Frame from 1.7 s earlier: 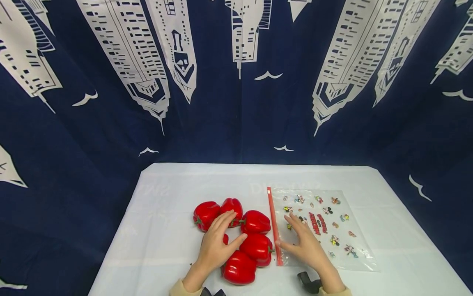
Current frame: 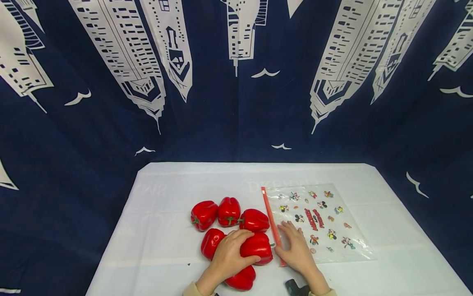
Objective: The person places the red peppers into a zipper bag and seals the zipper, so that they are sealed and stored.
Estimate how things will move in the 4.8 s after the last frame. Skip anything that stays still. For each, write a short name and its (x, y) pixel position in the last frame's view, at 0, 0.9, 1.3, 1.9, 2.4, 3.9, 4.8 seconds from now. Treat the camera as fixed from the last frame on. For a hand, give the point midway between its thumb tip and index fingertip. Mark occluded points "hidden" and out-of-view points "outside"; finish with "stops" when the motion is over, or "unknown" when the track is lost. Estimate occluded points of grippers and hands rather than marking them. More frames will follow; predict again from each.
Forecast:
clear zipper bag with cartoon prints: (314, 223) (315, 222) (313, 222) (311, 219) (308, 219) (305, 220) (304, 223)
red bell pepper: (256, 248) (256, 247) (256, 237) (260, 221) (261, 220) (276, 225) (278, 234)
left hand: (263, 245) (262, 243) (260, 233) (264, 219) (267, 217) (277, 225) (279, 237)
right hand: (281, 236) (289, 231) (292, 226) (295, 218) (293, 220) (298, 222) (296, 224)

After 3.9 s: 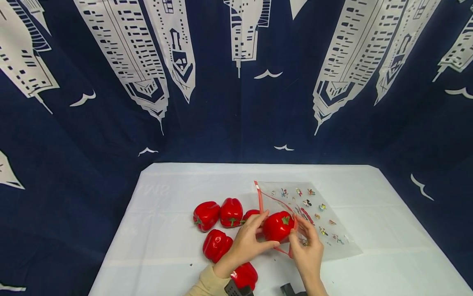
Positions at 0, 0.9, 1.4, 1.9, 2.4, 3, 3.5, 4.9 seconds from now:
red bell pepper: (278, 226) (280, 235) (279, 241) (278, 242) stops
red bell pepper: (242, 275) (242, 275) (242, 275) (242, 275) (242, 275) (242, 275) (241, 272) (250, 242)
left hand: (280, 226) (282, 238) (283, 242) (282, 243) (282, 244) (261, 243) (250, 259) (253, 242)
right hand: (300, 223) (298, 226) (297, 231) stops

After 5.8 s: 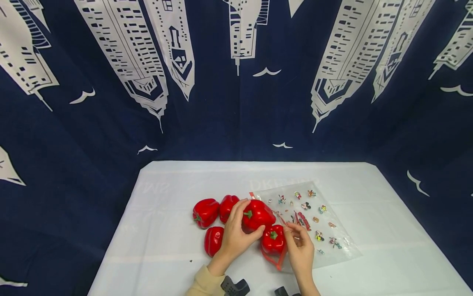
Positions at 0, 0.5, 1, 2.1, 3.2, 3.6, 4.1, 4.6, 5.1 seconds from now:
clear zipper bag with cartoon prints: (304, 224) (306, 227) (308, 228) (309, 227) (315, 234) stops
red bell pepper: (273, 239) (273, 239) (275, 239) (274, 241) (273, 238) (277, 245) (279, 250) stops
red bell pepper: (259, 215) (261, 214) (264, 215) (263, 215) (264, 211) (270, 216) (275, 220) stops
left hand: (262, 213) (266, 212) (269, 213) (268, 213) (269, 212) (273, 216) (280, 220) (281, 220) (284, 222)

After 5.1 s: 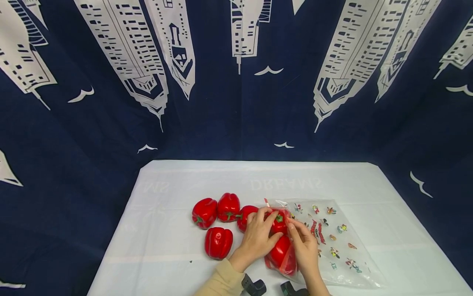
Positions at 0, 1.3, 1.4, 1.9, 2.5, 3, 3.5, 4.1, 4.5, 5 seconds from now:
clear zipper bag with cartoon prints: (319, 238) (319, 237) (318, 237) (318, 237) (317, 237) (318, 237) (317, 236) (314, 234) stops
red bell pepper: (250, 219) (252, 219) (251, 219) (252, 218) (253, 217) (253, 224) (254, 236) (257, 239) stops
left hand: (285, 223) (255, 219) (255, 219) (257, 218) (259, 217) (258, 224) (260, 234) (266, 236) stops

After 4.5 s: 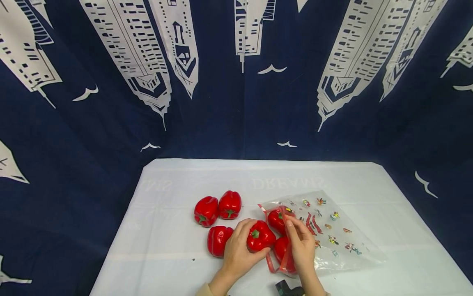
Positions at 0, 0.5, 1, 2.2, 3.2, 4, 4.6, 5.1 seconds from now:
red bell pepper: (280, 219) (282, 219) (283, 218) (295, 215) (299, 215) stops
red bell pepper: (260, 237) (260, 240) (264, 239) (274, 225) (279, 223) stops
left hand: (269, 233) (268, 237) (273, 237) (276, 229) (280, 224) (263, 225) (236, 231) (223, 232)

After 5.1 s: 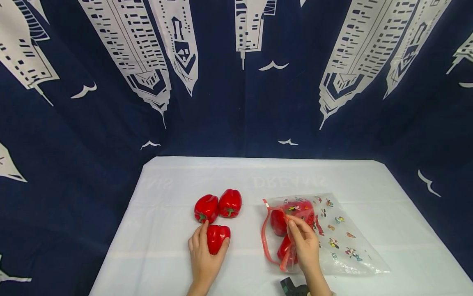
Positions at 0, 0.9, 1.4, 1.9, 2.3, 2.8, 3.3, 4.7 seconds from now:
red bell pepper: (291, 248) (291, 248) (289, 249) (293, 247) (299, 244) (303, 243) (308, 243) (311, 243)
red bell pepper: (218, 239) (237, 234) (258, 238) (270, 245) (271, 244) (275, 244) (279, 241) (282, 243)
left hand: (223, 231) (243, 231) (265, 235) (276, 242) (278, 242) (281, 244) (279, 243) (205, 209)
right hand: (294, 218) (293, 216) (290, 216) (287, 217) stops

